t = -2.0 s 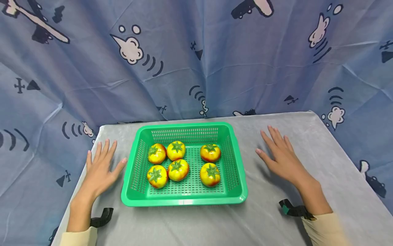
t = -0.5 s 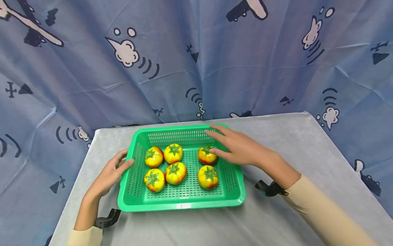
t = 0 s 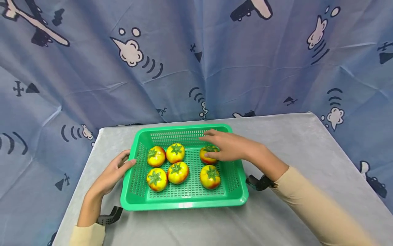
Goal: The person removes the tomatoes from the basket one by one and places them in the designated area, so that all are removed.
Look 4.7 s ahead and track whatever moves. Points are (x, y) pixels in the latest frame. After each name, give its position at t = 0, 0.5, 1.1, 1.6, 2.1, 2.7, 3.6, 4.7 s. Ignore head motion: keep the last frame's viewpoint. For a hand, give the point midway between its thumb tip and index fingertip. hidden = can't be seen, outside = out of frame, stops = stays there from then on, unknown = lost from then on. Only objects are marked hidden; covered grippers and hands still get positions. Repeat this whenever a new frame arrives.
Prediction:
yellow-red tomato: (209, 155) (209, 156) (207, 156) (206, 156) (205, 156) (207, 150) (230, 147) (255, 144)
right hand: (208, 148) (206, 151) (210, 157) (210, 158) (207, 157) (209, 152) (232, 148) (257, 145)

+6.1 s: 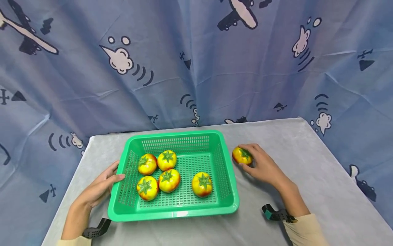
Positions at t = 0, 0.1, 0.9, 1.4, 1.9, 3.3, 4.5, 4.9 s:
right hand: (246, 155) (247, 155) (247, 155) (248, 154) (248, 153) (234, 151) (204, 170) (203, 175)

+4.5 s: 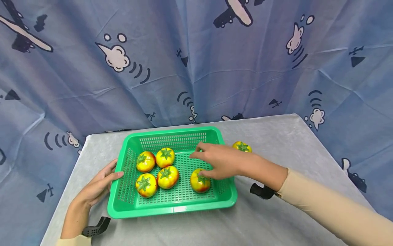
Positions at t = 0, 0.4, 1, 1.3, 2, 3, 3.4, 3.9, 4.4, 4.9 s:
yellow-red tomato: (200, 180) (200, 180) (200, 181) (198, 181) (194, 182) (191, 180) (192, 178) (193, 170) (203, 161) (222, 153)
right hand: (202, 166) (202, 171) (201, 181) (200, 184) (198, 186) (195, 183) (196, 180) (197, 174) (205, 164) (224, 155)

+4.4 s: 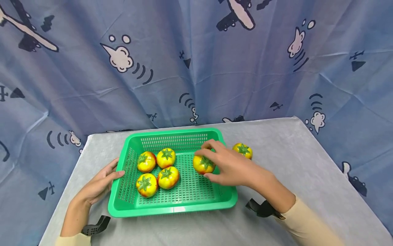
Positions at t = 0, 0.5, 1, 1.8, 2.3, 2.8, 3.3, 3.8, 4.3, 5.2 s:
yellow-red tomato: (204, 162) (223, 154) (245, 150) (257, 145) (262, 144) (265, 146) (265, 150) (263, 152) stops
right hand: (207, 165) (226, 156) (248, 151) (260, 146) (265, 144) (267, 146) (267, 149) (265, 151) stops

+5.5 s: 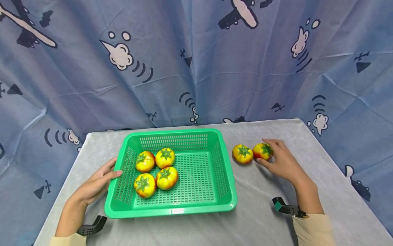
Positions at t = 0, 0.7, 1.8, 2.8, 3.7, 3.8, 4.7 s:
right hand: (266, 150) (267, 146) (252, 148) (213, 153) (182, 157) (179, 158) (168, 173)

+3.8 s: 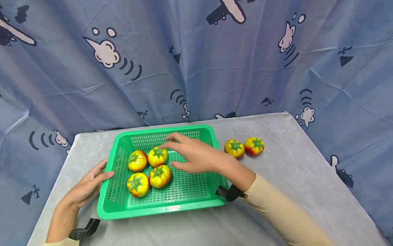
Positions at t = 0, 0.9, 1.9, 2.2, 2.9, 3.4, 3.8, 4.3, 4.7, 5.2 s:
yellow-red tomato: (160, 176) (160, 176) (159, 177) (159, 177) (163, 176) (168, 170) (174, 166) (183, 162) (193, 160) (205, 155)
right hand: (172, 156) (162, 171) (163, 179) (163, 180) (166, 179) (170, 172) (176, 168) (186, 165) (196, 163) (208, 157)

